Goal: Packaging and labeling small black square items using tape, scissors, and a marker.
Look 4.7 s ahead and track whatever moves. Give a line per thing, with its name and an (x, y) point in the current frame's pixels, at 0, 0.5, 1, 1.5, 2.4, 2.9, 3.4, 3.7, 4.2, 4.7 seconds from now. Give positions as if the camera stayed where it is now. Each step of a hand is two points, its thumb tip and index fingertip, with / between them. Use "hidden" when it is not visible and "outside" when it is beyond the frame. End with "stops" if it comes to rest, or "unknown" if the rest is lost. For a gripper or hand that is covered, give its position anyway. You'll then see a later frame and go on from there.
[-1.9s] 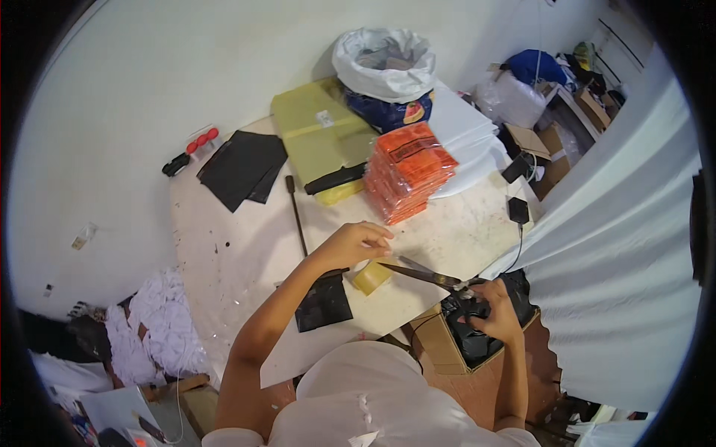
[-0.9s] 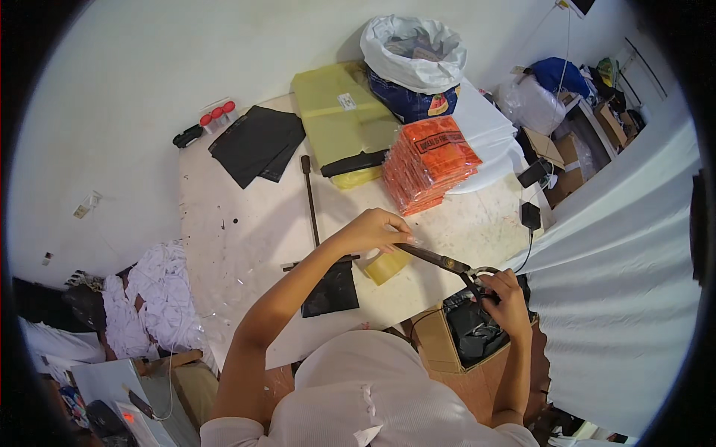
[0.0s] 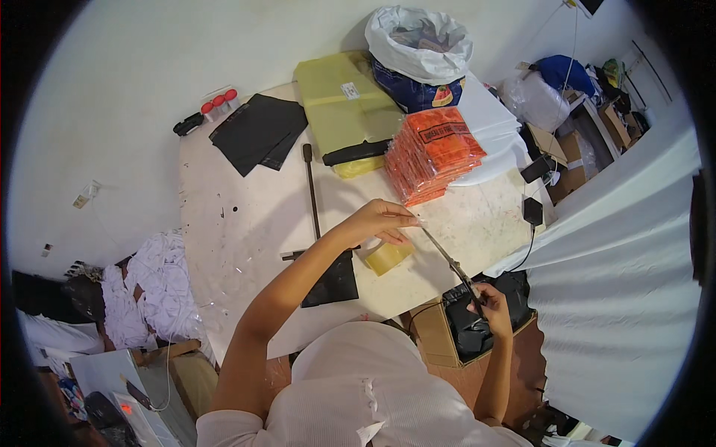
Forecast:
roll of clear yellowish tape: (388, 255) (388, 255) (392, 252) (392, 253) (397, 252) (395, 252) (395, 254) (403, 260) (412, 269) (419, 262)
left hand: (411, 220)/(415, 221) (408, 216)/(412, 211) (408, 220)/(414, 217) (409, 235)/(414, 206) (397, 232)/(407, 206) (395, 215)/(403, 205) (394, 210)/(404, 206) (390, 240)/(398, 230) (409, 251)/(416, 247) (409, 255)/(413, 249)
right hand: (467, 306)/(471, 287) (456, 296)/(464, 280) (432, 236)/(441, 220) (492, 218)/(489, 219) (470, 264)/(472, 266) (466, 261)/(480, 259) (412, 250)/(418, 244) (418, 253)/(422, 248) (432, 257)/(435, 252) (428, 250)/(429, 252)

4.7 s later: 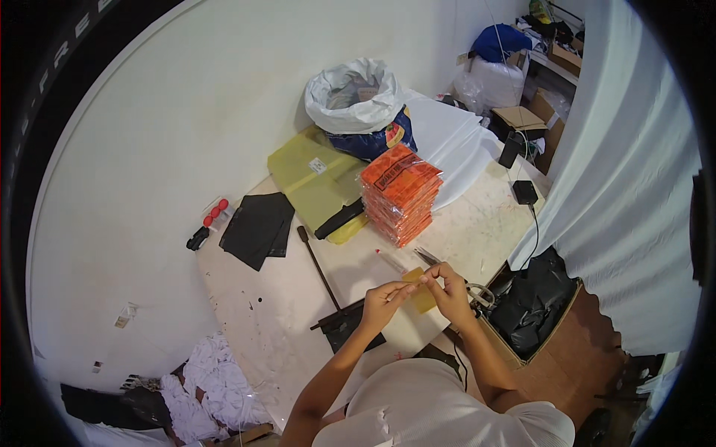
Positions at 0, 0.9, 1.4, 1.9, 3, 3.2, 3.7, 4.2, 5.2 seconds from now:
large metal scissors: (459, 283) (459, 283) (459, 279) (480, 272) (436, 280) (435, 280) (435, 280) (444, 275) (399, 296)
roll of clear yellowish tape: (421, 292) (412, 313) (379, 273) (357, 279) (383, 290) (382, 292) (381, 296) (376, 302) (407, 298)
strip of clear tape: hidden hidden hidden hidden hidden hidden hidden (373, 241) (335, 320)
left hand: (409, 289)/(412, 282) (356, 240)/(363, 243) (375, 252)/(376, 233) (351, 240)/(354, 224) (392, 251)/(399, 235) (393, 252)/(401, 237) (397, 253)/(403, 239) (357, 240)/(375, 236) (305, 326)/(329, 306)
right hand: (423, 278)/(426, 279) (421, 341)/(420, 329) (473, 310)/(478, 292) (503, 301)/(511, 277) (472, 298)/(474, 274) (473, 296)/(472, 273) (476, 289)/(474, 270) (479, 289)/(481, 273) (426, 276)/(425, 267)

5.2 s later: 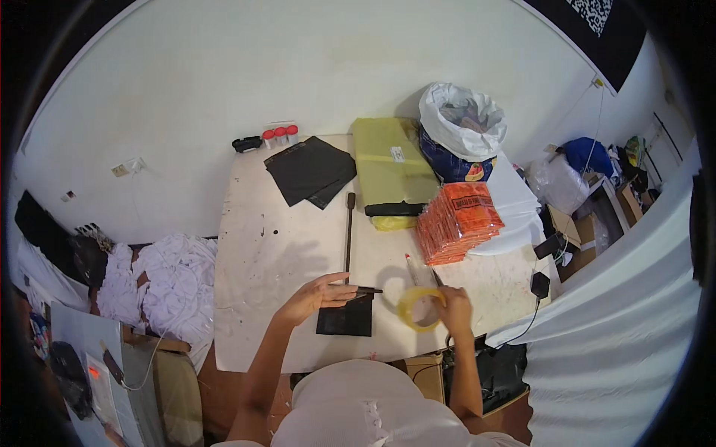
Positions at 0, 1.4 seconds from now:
roll of clear yellowish tape: (421, 308) (453, 313)
strip of clear tape: (349, 291) (373, 305)
left hand: (322, 280)/(347, 276) (359, 349)/(378, 323)
right hand: (436, 301)/(439, 293) (377, 313)/(374, 299)

